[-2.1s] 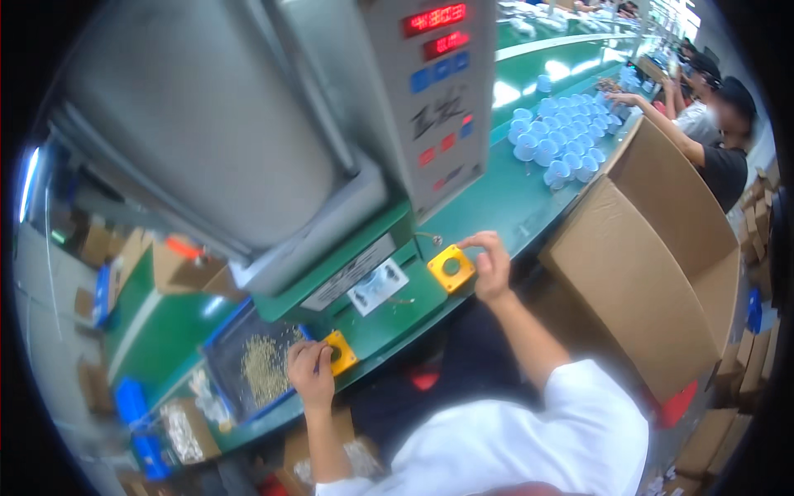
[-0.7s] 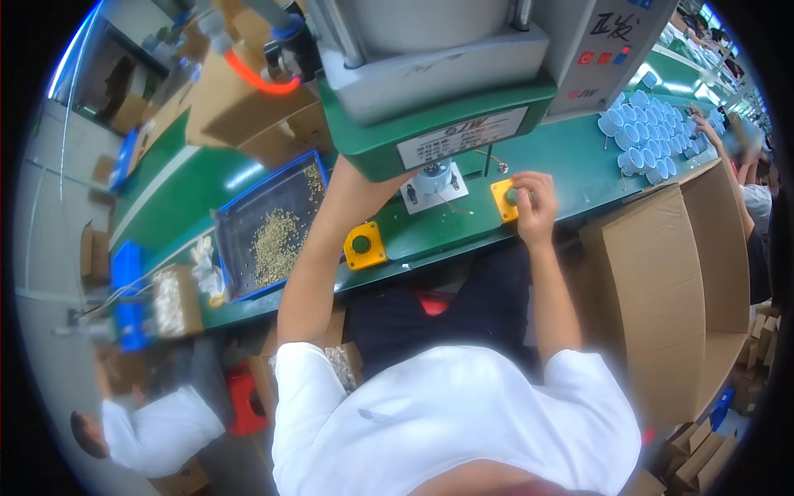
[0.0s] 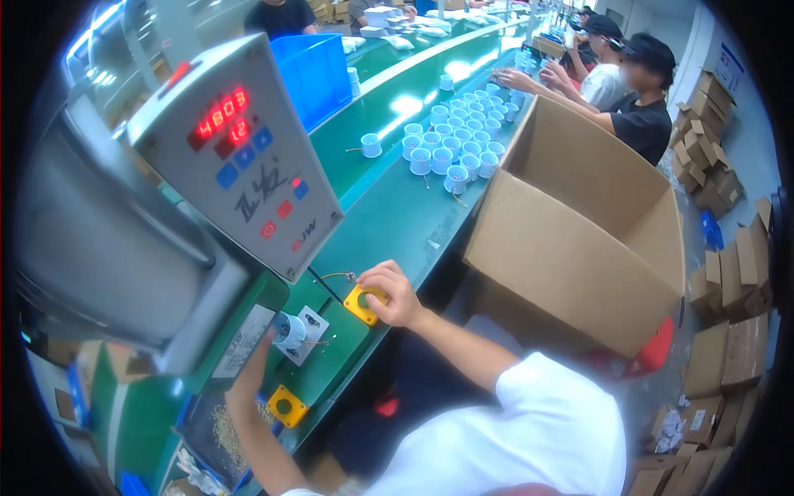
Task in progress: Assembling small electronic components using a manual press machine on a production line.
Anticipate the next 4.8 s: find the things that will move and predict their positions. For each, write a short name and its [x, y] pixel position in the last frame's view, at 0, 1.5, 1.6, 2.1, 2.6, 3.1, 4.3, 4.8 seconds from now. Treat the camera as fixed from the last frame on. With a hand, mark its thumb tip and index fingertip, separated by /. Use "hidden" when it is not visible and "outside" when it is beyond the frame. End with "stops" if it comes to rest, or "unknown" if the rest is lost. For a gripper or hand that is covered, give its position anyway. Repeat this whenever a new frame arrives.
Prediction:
light blue plastic cup housing: [421, 161] [421, 161] [421, 161] [421, 161] [421, 161] [424, 150] [291, 339] [293, 336]
left hand: [264, 341]/[258, 333] [256, 424]/[252, 421] [254, 423]/[251, 421] [251, 420]/[248, 419] [251, 421]/[250, 421] [252, 425]/[250, 426] [249, 423]/[246, 420] [289, 420]/[286, 415]
right hand: [368, 298]/[365, 293] [373, 306]/[366, 294] [369, 308]/[362, 294] [295, 349]/[286, 307] [323, 192]/[324, 175] [410, 158]/[416, 147] [291, 345]/[286, 307] [363, 305]/[362, 298]

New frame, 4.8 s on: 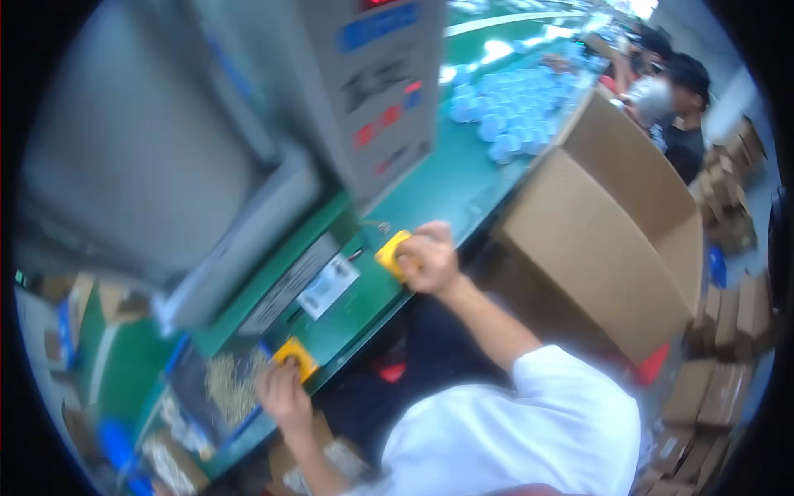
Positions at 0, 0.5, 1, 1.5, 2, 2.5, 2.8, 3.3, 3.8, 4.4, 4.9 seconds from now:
left hand: [293, 371]/[291, 365] [243, 360]/[240, 356] [247, 360]/[243, 355] [274, 299]/[263, 288] [307, 267]/[297, 262] [297, 272]/[289, 267] [280, 285]/[276, 278] [296, 363]/[283, 361] [247, 373]/[242, 370] stops
right hand: [400, 256]/[400, 247] [409, 242]/[406, 233] [407, 243]/[404, 242] [418, 231]/[411, 233] [416, 231]/[411, 235] [410, 235]/[406, 237] [408, 239]/[404, 240] [406, 250]/[405, 254] [408, 245]/[407, 246] [409, 242]/[407, 243] [320, 283]/[319, 231]

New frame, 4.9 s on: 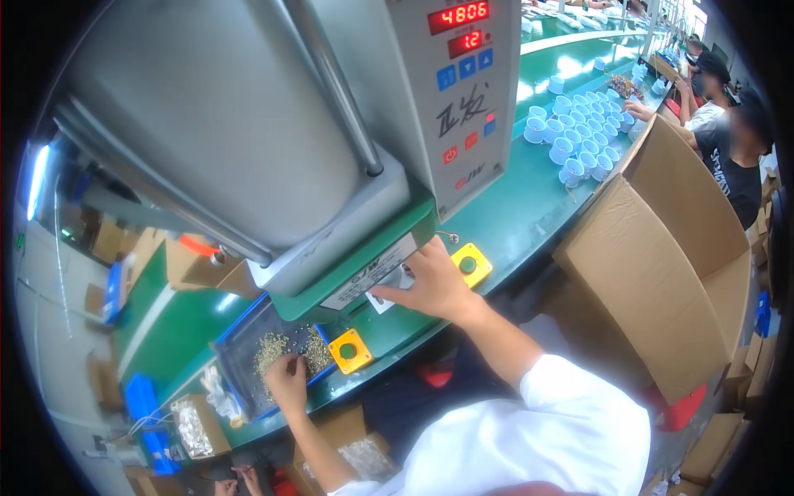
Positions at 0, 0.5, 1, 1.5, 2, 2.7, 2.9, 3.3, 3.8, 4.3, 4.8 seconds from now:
light blue plastic cup housing: [572, 172] [572, 172] [574, 166] [424, 261] [394, 280] [381, 281] stops
left hand: [300, 362]/[296, 359] [307, 363]/[303, 362] [296, 359]/[293, 356] [301, 358]/[297, 354] [301, 356]/[296, 352] [358, 361]/[356, 356] [359, 355]/[358, 349] [317, 345]/[314, 343] [313, 342]/[308, 337] [318, 334]/[314, 328] [378, 268]/[369, 256]
right hand: [385, 289]/[390, 241] [435, 181]/[436, 156] [555, 167]/[560, 156] [433, 274]/[449, 249] [390, 289]/[404, 254] [488, 238]/[485, 235] [485, 249]/[479, 244] [497, 235]/[488, 227] [497, 236]/[487, 232] [477, 251]/[470, 249] [476, 253]/[471, 251]

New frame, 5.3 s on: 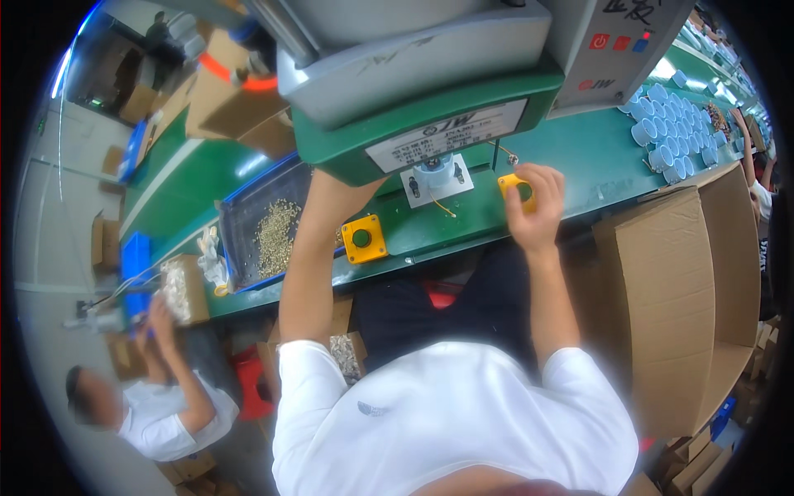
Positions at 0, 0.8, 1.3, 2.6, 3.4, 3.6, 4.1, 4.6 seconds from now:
left hand: [405, 157]/[398, 135] [296, 231]/[292, 231] [364, 197]/[360, 192] [439, 155]/[429, 142] [441, 152]/[429, 136] [441, 151]/[429, 136] [360, 251]/[354, 239] [317, 232]/[313, 226]
right hand: [508, 183]/[516, 169] [536, 84]/[549, 62] [424, 185]/[449, 140] [522, 194]/[525, 180] [522, 195]/[524, 183] [521, 193]/[524, 183] [518, 206]/[522, 193] [519, 192]/[520, 175]

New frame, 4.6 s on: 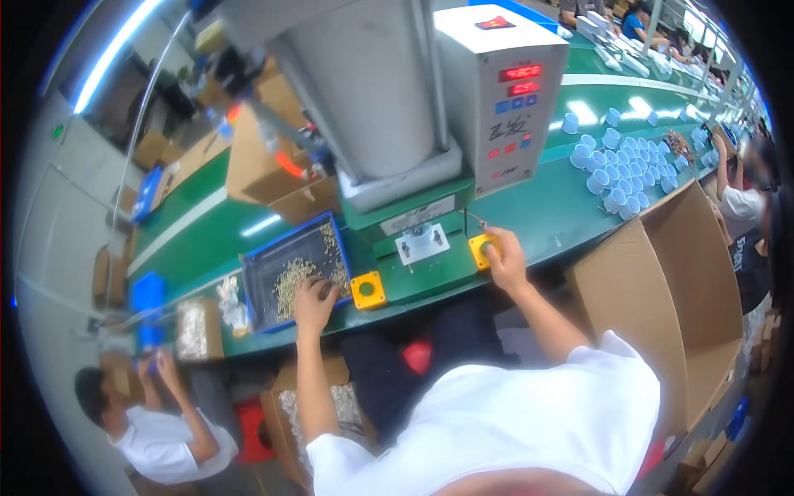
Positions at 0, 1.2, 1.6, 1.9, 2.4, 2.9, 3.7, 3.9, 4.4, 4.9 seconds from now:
light blue plastic cup housing: [421, 236] [421, 236] [499, 215] hidden hidden hidden [556, 122] stops
light blue plastic cup housing: hidden hidden hidden hidden [602, 176] [432, 234] [426, 236] [425, 233] [423, 238] [422, 242]
right hand: [487, 250]/[487, 236] [471, 239]/[481, 214] [477, 209]/[496, 193] [513, 141]/[522, 134] [572, 162]/[584, 157] [420, 244]/[441, 213] [405, 245]/[426, 221] [406, 244]/[423, 210] [399, 240]/[422, 221] [414, 244]/[431, 217]

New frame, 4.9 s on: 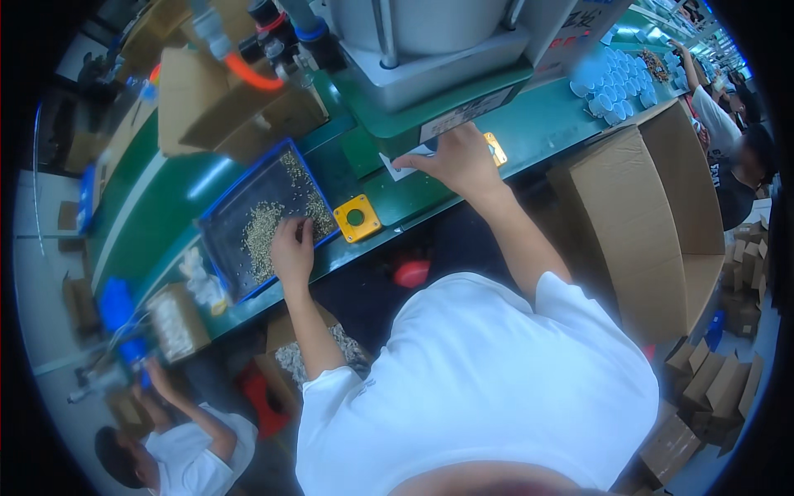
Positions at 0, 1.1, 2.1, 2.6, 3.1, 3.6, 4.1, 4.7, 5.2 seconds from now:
right hand: [406, 155]/[422, 122] [413, 161]/[421, 126] [486, 147]/[484, 141] [479, 148]/[476, 144] [486, 146]/[479, 142] [487, 145]/[480, 142] [486, 145]/[480, 139] [490, 149]/[486, 145] [493, 148]/[489, 142]

